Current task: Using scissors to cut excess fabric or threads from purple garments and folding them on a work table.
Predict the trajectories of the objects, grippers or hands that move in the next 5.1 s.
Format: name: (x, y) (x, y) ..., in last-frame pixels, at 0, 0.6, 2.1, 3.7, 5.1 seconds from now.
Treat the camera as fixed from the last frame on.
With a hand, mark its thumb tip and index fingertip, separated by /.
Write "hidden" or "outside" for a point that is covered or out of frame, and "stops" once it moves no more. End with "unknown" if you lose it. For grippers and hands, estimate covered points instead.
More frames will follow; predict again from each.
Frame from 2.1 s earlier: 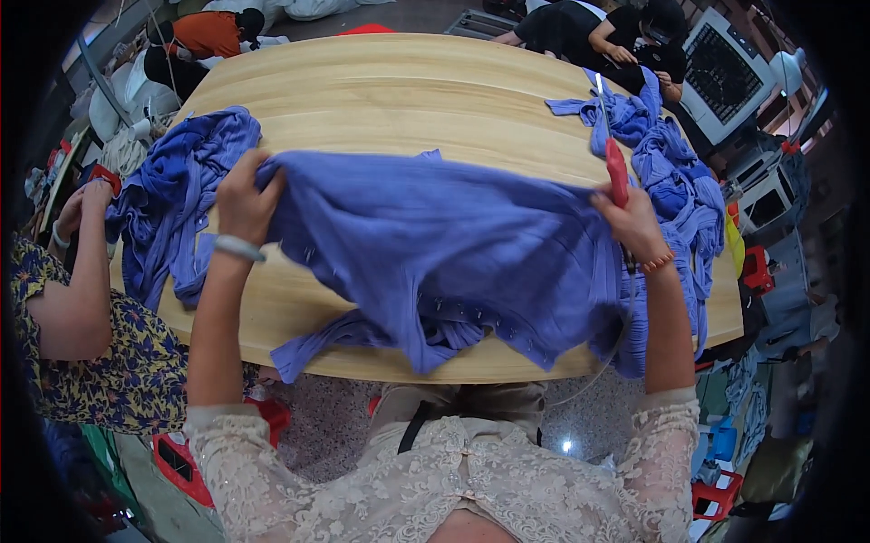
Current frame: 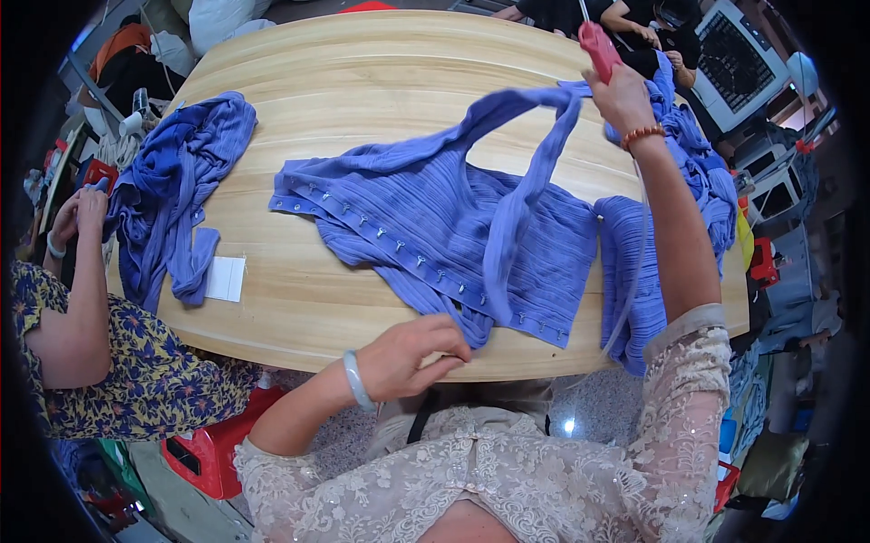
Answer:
purple ribbed cardigan with metal clasps: (442, 231) (420, 236) (428, 253) (417, 236) (408, 222)
red-handled tool with long metal blade: (597, 43) (506, 196) (528, 308) (418, 288) (464, 313)
left hand: (451, 365)/(454, 354) (397, 314)/(395, 277) (302, 280)/(285, 246) (377, 311)/(366, 255) (367, 289)/(366, 239)
right hand: (576, 76)/(590, 85) (520, 226)/(530, 225) (532, 325)/(534, 311) (434, 310)/(436, 289) (481, 338)/(483, 320)

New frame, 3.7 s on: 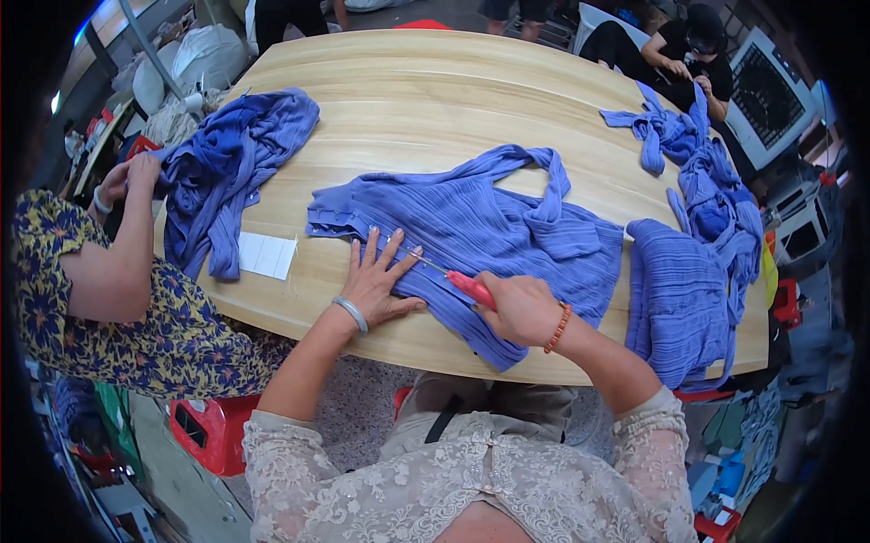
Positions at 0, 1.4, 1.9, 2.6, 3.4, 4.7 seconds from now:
purple ribbed cardigan with metal clasps: (469, 238) (460, 223) (458, 224) (464, 208) stops
red-handled tool with long metal blade: (465, 285) (506, 314) (523, 334) (536, 337) (554, 371) (581, 359)
left hand: (420, 305)/(417, 251) (414, 283)/(419, 236) (450, 314)/(452, 277) (436, 278)/(434, 235) (473, 332)/(483, 293) (500, 342)/(504, 309)
right hand: (477, 307)/(482, 288) (518, 339)/(522, 322) (533, 355)/(539, 343) (541, 358)/(544, 343) (553, 392)/(560, 376) (562, 380)/(560, 356)

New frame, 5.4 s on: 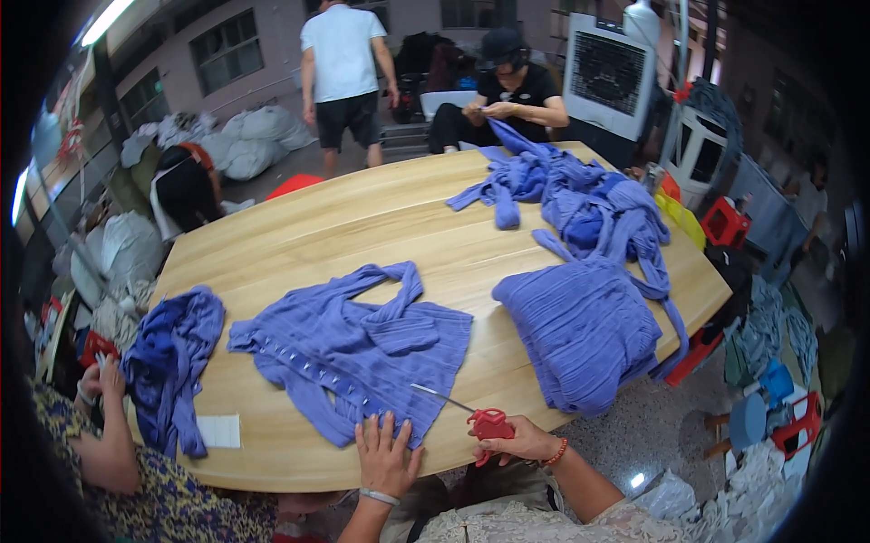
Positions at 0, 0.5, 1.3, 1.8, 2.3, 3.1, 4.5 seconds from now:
purple ribbed cardigan with metal clasps: (356, 346) (356, 346) (356, 346) (356, 346) (379, 395) (394, 395) (366, 363)
red-handled tool with long metal blade: (487, 422) (493, 422) (428, 516) (426, 514) hidden hidden hidden
left hand: (421, 450)/(407, 425) (424, 442)/(408, 419) (214, 467)/(213, 423) (298, 398)/(287, 374) (351, 454)/(347, 443) (362, 341)/(348, 325) (336, 493)/(343, 484)
right hand: (483, 442)/(472, 432) (489, 439)/(482, 431) (443, 522)/(424, 506) (418, 428)/(409, 396) (504, 384)/(494, 382) (469, 347)/(462, 338) (503, 351)/(508, 351)

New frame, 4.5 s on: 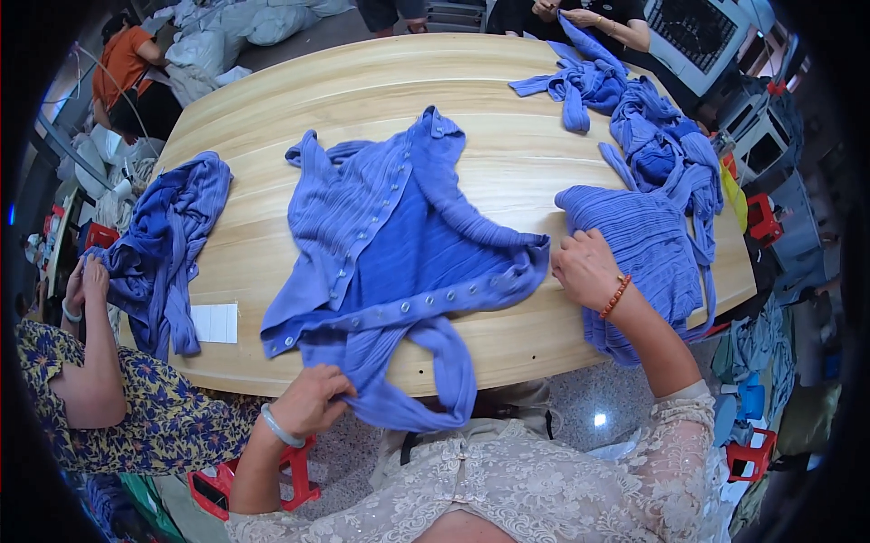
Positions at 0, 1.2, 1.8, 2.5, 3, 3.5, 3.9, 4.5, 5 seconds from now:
purple ribbed cardigan with metal clasps: (394, 251) (404, 259) (402, 273) (396, 261) (403, 276) (408, 278) (401, 257) (407, 262) (400, 233)
left hand: (342, 406)/(351, 397) (275, 303)/(275, 290) (243, 324)/(246, 312) (229, 296)/(230, 284) (271, 311)/(275, 285) (342, 202)/(343, 190) (298, 142)/(296, 128) (338, 203)/(348, 194) (351, 181)/(353, 158)
right hand: (553, 269)/(557, 269) (515, 233)/(529, 210) (539, 207)/(539, 206) (521, 124)/(513, 120) (519, 222)/(514, 208) (508, 221)/(507, 212) (514, 170)/(516, 161) (510, 178)/(508, 171) (487, 155)/(482, 140)

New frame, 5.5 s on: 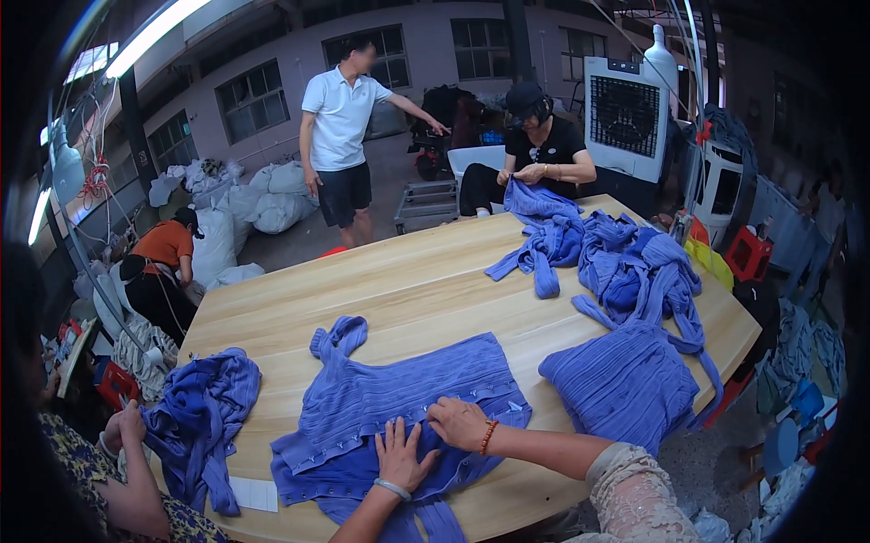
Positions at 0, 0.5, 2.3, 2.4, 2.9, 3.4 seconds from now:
right hand: (431, 426)/(432, 419) (462, 414)/(471, 391) (475, 397)/(494, 382) stops

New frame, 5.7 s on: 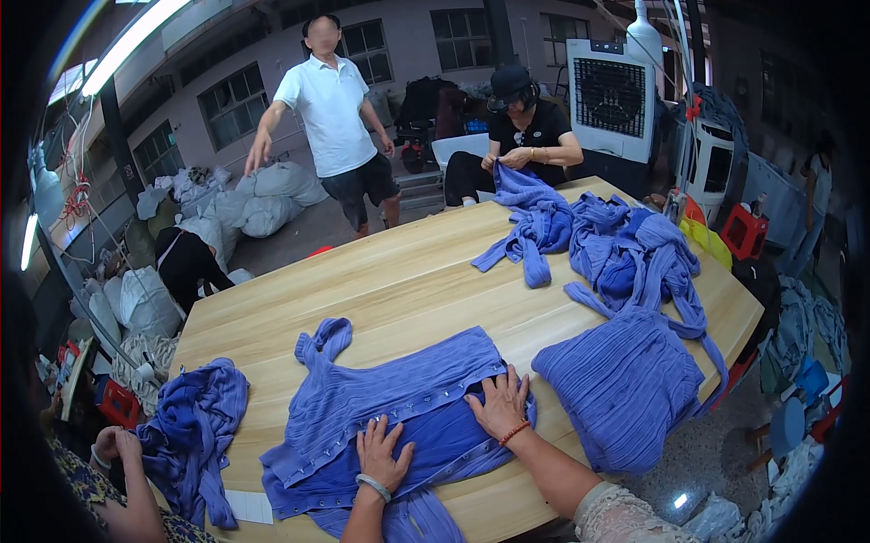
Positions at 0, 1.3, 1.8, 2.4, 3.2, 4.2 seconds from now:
purple ribbed cardigan with metal clasps: (397, 418) (397, 418) (397, 418) (397, 418) (397, 418) (387, 438)
right hand: (468, 397)/(486, 381) (467, 397)/(484, 381) (481, 393)/(498, 376) (486, 400)/(496, 379) (455, 531)/(464, 508) outside

